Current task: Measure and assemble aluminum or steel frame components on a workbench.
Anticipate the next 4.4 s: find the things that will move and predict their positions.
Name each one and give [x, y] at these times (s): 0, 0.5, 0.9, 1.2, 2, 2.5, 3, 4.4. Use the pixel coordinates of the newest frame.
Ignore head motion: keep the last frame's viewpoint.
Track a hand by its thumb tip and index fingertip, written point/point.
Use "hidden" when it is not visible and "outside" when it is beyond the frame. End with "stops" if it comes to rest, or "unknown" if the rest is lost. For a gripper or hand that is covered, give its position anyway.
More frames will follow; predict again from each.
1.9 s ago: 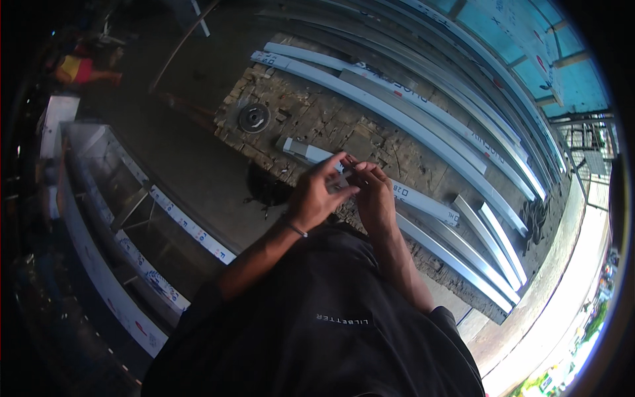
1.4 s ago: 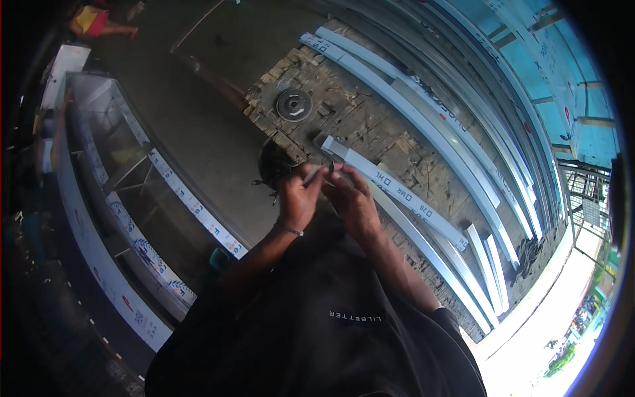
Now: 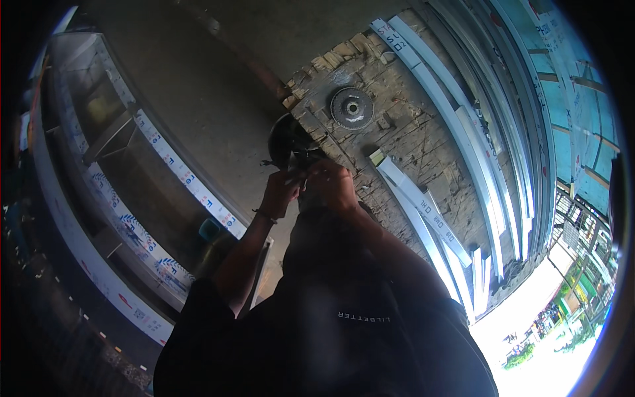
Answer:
pointed steel blade: [296, 177] [273, 154] [264, 148] [307, 165] [372, 127] [406, 184] [403, 168] [375, 168]
short film-covered square metal tube: [425, 204] [425, 204] [415, 205] [419, 207] [423, 197] [427, 208] [431, 215] [435, 227]
left hand: [299, 171]/[305, 176] [286, 164]/[282, 167] [274, 153]/[267, 161] [309, 172]/[310, 180] [386, 145]/[368, 138] [408, 192]/[384, 190] [404, 180]/[380, 177] [410, 192]/[419, 193]
right hand: [313, 177]/[313, 173] [354, 184]/[358, 172] [415, 214]/[427, 200] [416, 211]/[429, 198] [428, 200]/[427, 186] [439, 214]/[440, 192] [441, 224]/[443, 199] [443, 233]/[447, 210]

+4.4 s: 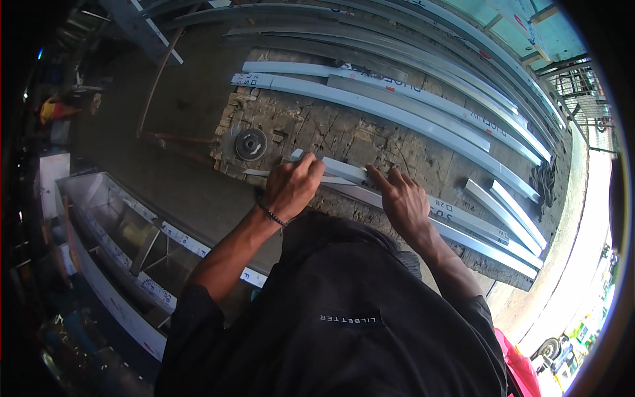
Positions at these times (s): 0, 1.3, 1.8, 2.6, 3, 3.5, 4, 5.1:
pointed steel blade: [260, 173] [229, 196] [262, 211] [295, 159] [296, 151] [311, 157] [319, 161] [341, 147]
short film-covered square metal tube: [403, 192] [396, 179] [381, 173] [366, 186] [385, 192] [394, 202] [402, 210] [405, 208]
left hand: [313, 172]/[316, 168] [242, 198]/[243, 202] [267, 212]/[266, 216] [289, 169]/[285, 173] [291, 161]/[286, 164] [303, 165]/[297, 166] [311, 167]/[305, 168] [328, 156]/[322, 154]
right hand: [390, 189]/[371, 165] [397, 189]/[382, 162] [388, 184]/[380, 158] [367, 191]/[357, 163] [377, 194]/[370, 163] [379, 198]/[372, 169] [387, 198]/[378, 182] [387, 199]/[381, 186]

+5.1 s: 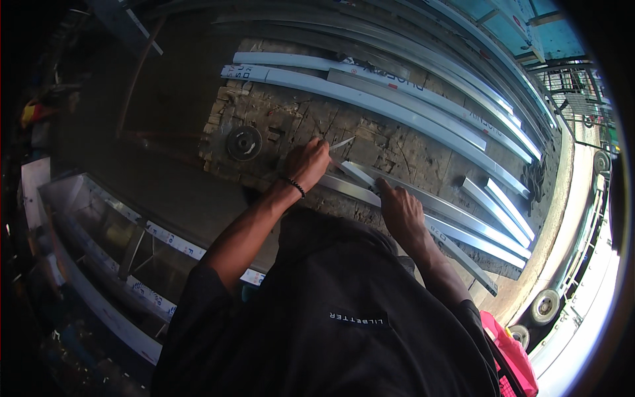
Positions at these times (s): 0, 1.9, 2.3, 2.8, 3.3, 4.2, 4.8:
pointed steel blade: [339, 145] [190, 179] [245, 208] [199, 185] [301, 149] [312, 154] [327, 167]
short film-covered square metal tube: [409, 209] [408, 187] [393, 176] [383, 176] [379, 172] [386, 171] [386, 171]
left hand: [326, 155]/[320, 153] [213, 168]/[217, 173] [250, 208]/[251, 211] [210, 191]/[220, 190] [295, 156]/[286, 161] [306, 162]/[297, 167] [318, 173]/[308, 174]
right hand: [389, 199]/[383, 185] [398, 193]/[389, 165] [376, 186]/[378, 154] [362, 183]/[366, 152] [356, 174]/[366, 160] [359, 172]/[366, 153] [359, 173]/[366, 153]

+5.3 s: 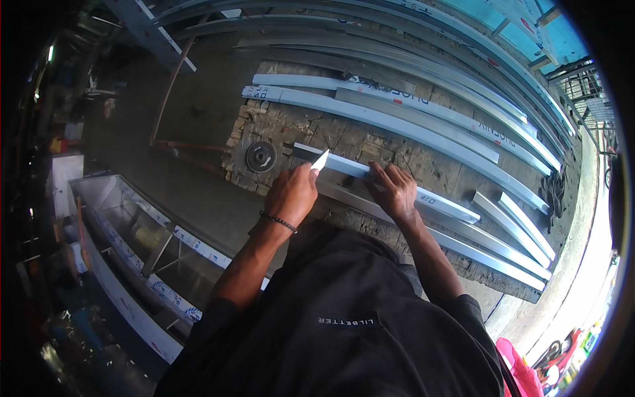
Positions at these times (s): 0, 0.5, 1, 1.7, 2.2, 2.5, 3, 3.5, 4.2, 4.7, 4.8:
right hand: [367, 182]/[372, 164] [368, 182]/[372, 163] [367, 181]/[372, 164] [370, 180]/[375, 158] [372, 178]/[378, 155] stops

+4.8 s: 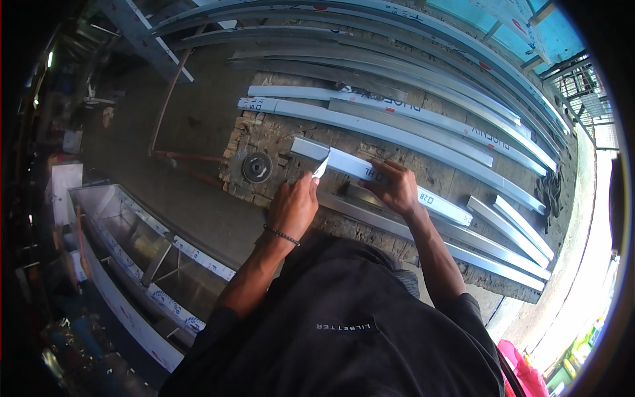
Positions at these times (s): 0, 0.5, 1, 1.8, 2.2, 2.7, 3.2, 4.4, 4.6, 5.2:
pointed steel blade: [319, 170] [321, 170] [319, 166] [321, 166] [279, 150] [296, 128] [307, 139] [327, 144] [324, 147] [315, 119]
left hand: [316, 182]/[309, 184] [316, 180]/[309, 184] [315, 177]/[308, 183] [319, 177]/[311, 182] [296, 156]/[291, 164] [314, 133]/[306, 151] [324, 139]/[319, 149] [328, 147]/[314, 155] [327, 148]/[314, 154] [326, 121]/[316, 132]
right hand: [365, 185]/[373, 161] [365, 185]/[374, 162] [368, 181]/[376, 156] [366, 183]/[374, 159] [371, 182]/[381, 157] [367, 163]/[377, 149] [360, 154]/[363, 147] [369, 153]/[369, 152] [371, 154]/[370, 153] [362, 157]/[365, 144]

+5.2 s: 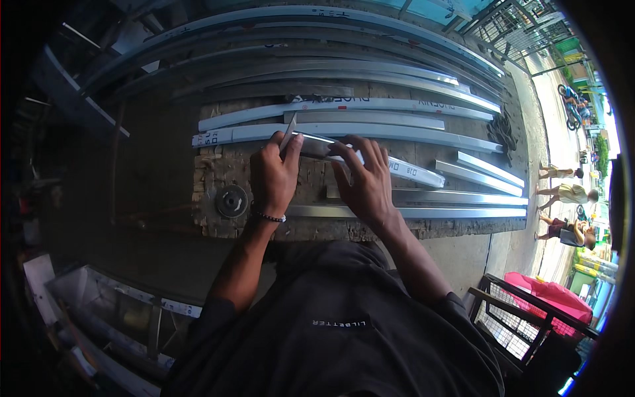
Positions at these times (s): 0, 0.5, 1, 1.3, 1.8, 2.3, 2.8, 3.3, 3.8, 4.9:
pointed steel blade: [288, 134] [285, 126] [285, 124] [281, 127] [260, 142] [216, 141] [217, 166] [214, 174] [352, 179] [361, 192]
short film-covered square metal tube: [369, 160] [370, 160] [371, 159] [370, 159] [375, 167] [343, 162] [339, 163] [342, 176] [357, 183] [356, 187]
strip of protective film: hidden hidden hidden [355, 154] [347, 160] [444, 184] [427, 158] [414, 188] [429, 209] [431, 220]
left hand: [300, 134]/[291, 147] [299, 130]/[291, 137] [297, 129]/[289, 137] [295, 130]/[286, 138] [278, 138]/[269, 144] [235, 138]/[231, 152] [227, 143]/[227, 154] [222, 160]/[225, 167] [354, 181]/[337, 195] [357, 192]/[344, 206]
right hand: [341, 158]/[342, 145] [336, 155]/[332, 148] [352, 160]/[344, 155] [374, 154]/[376, 149] [355, 163]/[360, 164] [459, 196]/[462, 197] [432, 170]/[431, 156] [411, 192]/[416, 187] [433, 209]/[436, 206] [432, 219]/[434, 214]

